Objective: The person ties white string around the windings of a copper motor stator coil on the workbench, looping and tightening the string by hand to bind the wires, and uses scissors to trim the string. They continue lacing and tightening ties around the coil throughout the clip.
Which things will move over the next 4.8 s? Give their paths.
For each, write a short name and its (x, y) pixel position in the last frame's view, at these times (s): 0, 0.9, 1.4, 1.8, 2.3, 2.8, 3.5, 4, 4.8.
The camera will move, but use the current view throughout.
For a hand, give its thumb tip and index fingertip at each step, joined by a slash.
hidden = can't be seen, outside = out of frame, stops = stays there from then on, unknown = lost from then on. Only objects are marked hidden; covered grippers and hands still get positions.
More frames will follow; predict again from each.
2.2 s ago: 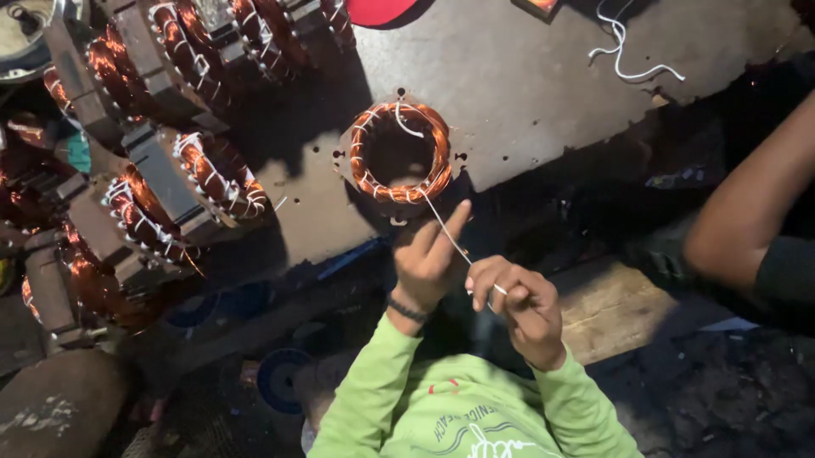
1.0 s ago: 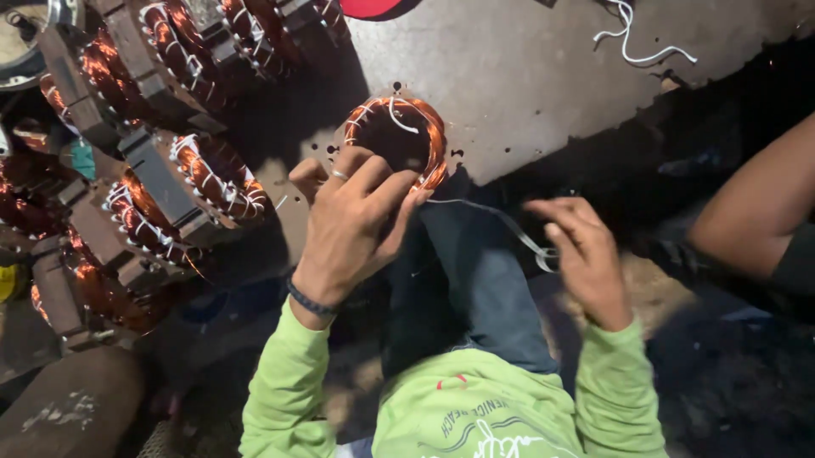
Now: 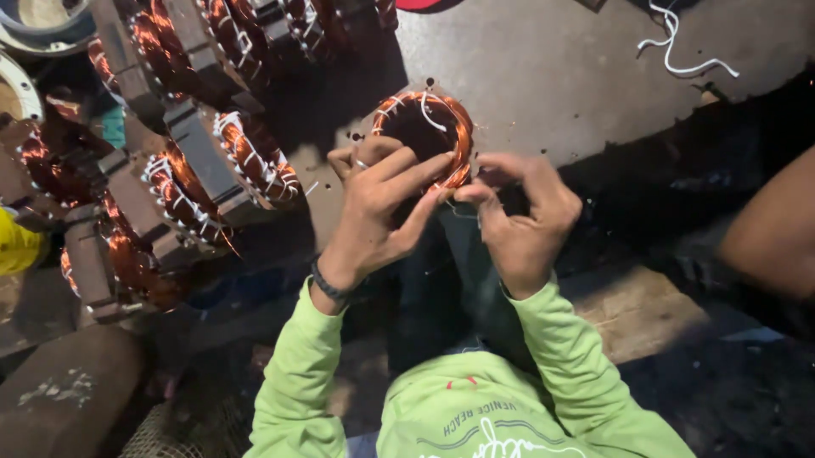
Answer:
white lacing string: (461, 212) (486, 233) (460, 221) (451, 232) (523, 234) (492, 217) (458, 205) (528, 242) (452, 225)
left hand: (445, 193)/(450, 162) (439, 193)/(447, 158) (444, 200)/(422, 178) (444, 211)/(417, 193) (454, 193)/(445, 183) (452, 192)/(448, 180) (450, 198)/(454, 164) (443, 205)/(447, 172) (438, 206)/(423, 185)
right hand: (464, 179)/(486, 160) (532, 225)/(543, 208) (476, 221)/(470, 238) (454, 244)/(459, 251) (592, 220)/(579, 207) (487, 207)/(499, 197) (450, 166)/(463, 155) (652, 273)/(644, 282) (470, 246)/(470, 267)

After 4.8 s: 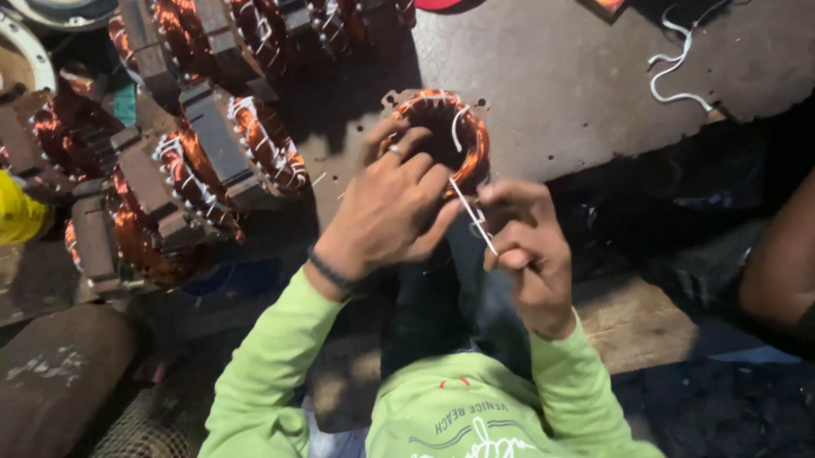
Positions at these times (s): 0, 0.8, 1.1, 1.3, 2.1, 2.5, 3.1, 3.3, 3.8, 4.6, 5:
copper-wound stator coil: (437, 142) (445, 138) (453, 139) (455, 136) (445, 139) (445, 147) (442, 148) (436, 144) (442, 148) (454, 137) (444, 145)
white lacing string: (474, 218) (508, 266) (509, 224) (503, 245) (485, 214) (475, 214) (501, 215) (475, 209) (484, 192) (553, 222) (488, 190)
left hand: (457, 200)/(442, 178) (459, 189)/(460, 179) (465, 188)/(464, 181) (467, 187)/(468, 178) (462, 191)/(466, 175) (460, 193)/(471, 162) (457, 196)/(476, 160) (453, 194)/(473, 161) (456, 198)/(474, 166) (466, 195)/(499, 156) (462, 195)/(491, 155)
right hand: (493, 238)/(486, 261) (623, 263)/(584, 259) (559, 261)/(549, 240) (535, 232)/(532, 217) (491, 180)/(508, 167) (548, 162)/(537, 144) (632, 269)/(613, 260) (573, 225)/(585, 222) (528, 189)/(521, 181) (733, 327)/(746, 325) (474, 227)/(495, 188)

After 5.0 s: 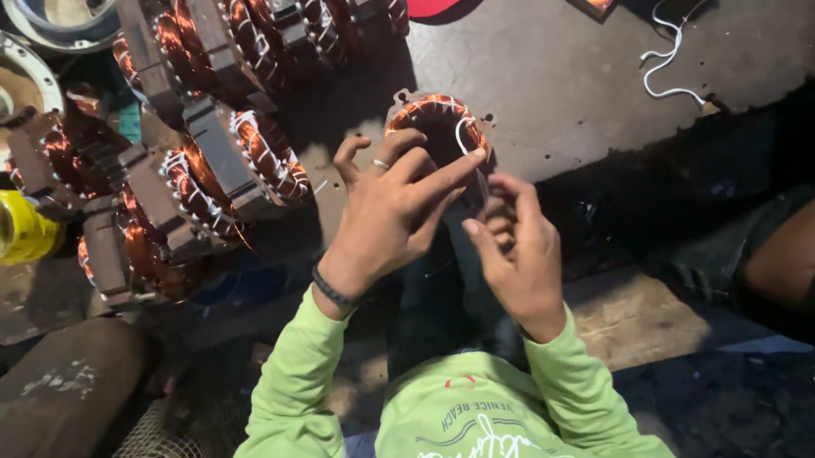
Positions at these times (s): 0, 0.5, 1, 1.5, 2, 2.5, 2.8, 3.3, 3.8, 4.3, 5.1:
white lacing string: (483, 188) (472, 217) (463, 241) (545, 244) (497, 256) (482, 231) (474, 220) (454, 197) (471, 220) (544, 247) (476, 218)
left hand: (457, 193)/(482, 152) (432, 223)/(478, 162) (465, 208)/(458, 177) (472, 204)/(463, 186) (468, 209)/(467, 185) (465, 206)/(464, 182) (464, 206)/(459, 184) (458, 208)/(467, 170) (456, 207)/(469, 168) (460, 213)/(460, 188) (431, 218)/(457, 174)
right hand: (471, 225)/(489, 186) (488, 210)/(480, 243) (462, 253)/(463, 259) (638, 290)/(632, 289) (554, 252)/(560, 246) (510, 218)/(513, 215) (482, 194)/(495, 185) (452, 175)/(468, 163) (465, 197)/(483, 153) (633, 313)/(638, 312) (478, 242)/(478, 253)

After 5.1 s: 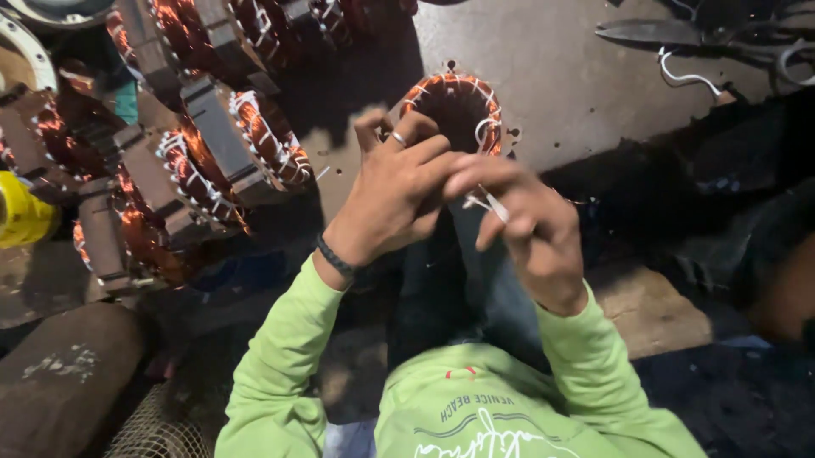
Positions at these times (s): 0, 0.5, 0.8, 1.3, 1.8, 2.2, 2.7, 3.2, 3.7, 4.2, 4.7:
copper-wound stator coil: (451, 126) (463, 140) (456, 115) (446, 126) stops
white lacing string: (488, 204) (465, 243) (483, 211) (504, 219) (490, 216) (544, 211) (491, 219) (475, 202) (489, 190) (500, 211) (491, 183)
left hand: (439, 203)/(468, 158) (470, 202)/(473, 178) (466, 175)/(468, 148) (483, 232)/(504, 202) (473, 180)/(467, 157) (469, 169)/(468, 158) (469, 172)/(463, 160) (466, 174)/(462, 159) (470, 179)/(471, 146) stops
right hand: (490, 229)/(489, 240) (455, 256)/(463, 252) (469, 275)/(469, 278) (576, 289)/(554, 305) (520, 265)/(510, 275) (627, 249)/(619, 253) (551, 203)/(560, 198) (484, 172)/(494, 163) (494, 125)/(500, 114) (605, 225)/(609, 212) (554, 213)/(581, 186)

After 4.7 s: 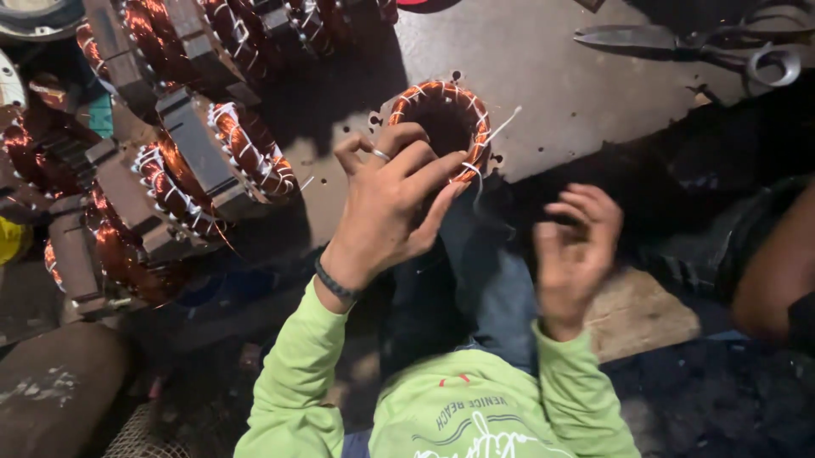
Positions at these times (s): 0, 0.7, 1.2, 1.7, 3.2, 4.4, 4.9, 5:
white lacing string: (479, 193) (467, 189) (493, 222) (526, 225) (504, 188) (467, 192) (489, 181) (483, 175)
left hand: (460, 191)/(462, 156) (452, 181)/(430, 167) (460, 182)/(450, 177) (465, 184)/(461, 175) (457, 186)/(463, 154) (444, 184)/(451, 160) (452, 189)/(454, 164) (455, 187)/(457, 163)
right hand: (542, 220)/(566, 193) (490, 226)/(501, 243) (518, 259)/(522, 252) (632, 201)/(645, 173) (552, 122)/(549, 108) (486, 118)/(460, 134) (598, 248)/(594, 220) (560, 224)/(566, 199)

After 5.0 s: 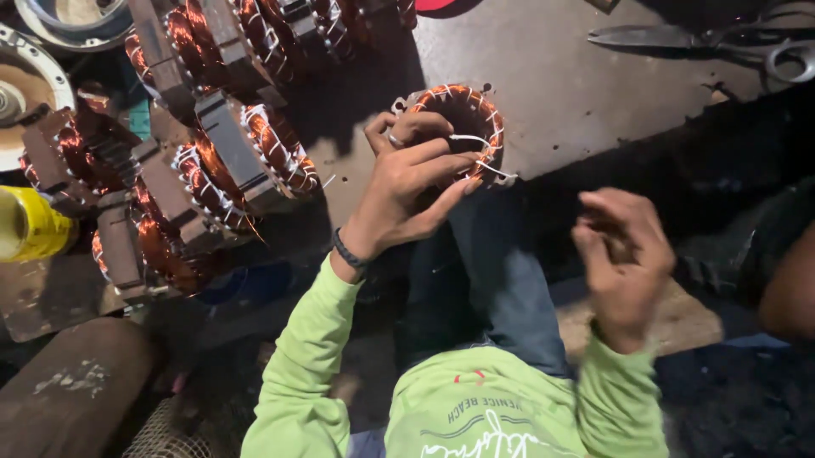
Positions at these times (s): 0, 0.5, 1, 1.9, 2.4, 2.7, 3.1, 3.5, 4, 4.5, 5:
copper-wound stator coil: (452, 136) (441, 141) (439, 138) (452, 138) (451, 137) (450, 139) (447, 144) (447, 135) (438, 152) (430, 124) (456, 126)
white lacing string: (502, 176) (481, 216) (451, 210) (535, 213) (491, 203) (509, 207) (498, 216) (487, 197) (419, 131) (332, 204) (429, 209)
left hand: (474, 187)/(476, 163) (455, 197)/(461, 163) (433, 202)/(424, 184) (470, 187)/(471, 176) (468, 187)/(467, 177) (465, 187)/(465, 173) (463, 186)/(469, 165) (461, 184)/(468, 157) (462, 195)/(470, 181) (373, 192)/(412, 206) (362, 241)/(389, 261)
right hand: (578, 225)/(585, 201) (505, 246)/(503, 259) (436, 244)/(447, 250) (611, 190)/(621, 175) (523, 228)/(519, 221) (470, 193)/(496, 170) (558, 129)/(559, 130) (501, 146)/(491, 137) (236, 59)/(242, 79) (410, 206)/(404, 126) (407, 191)/(427, 92)

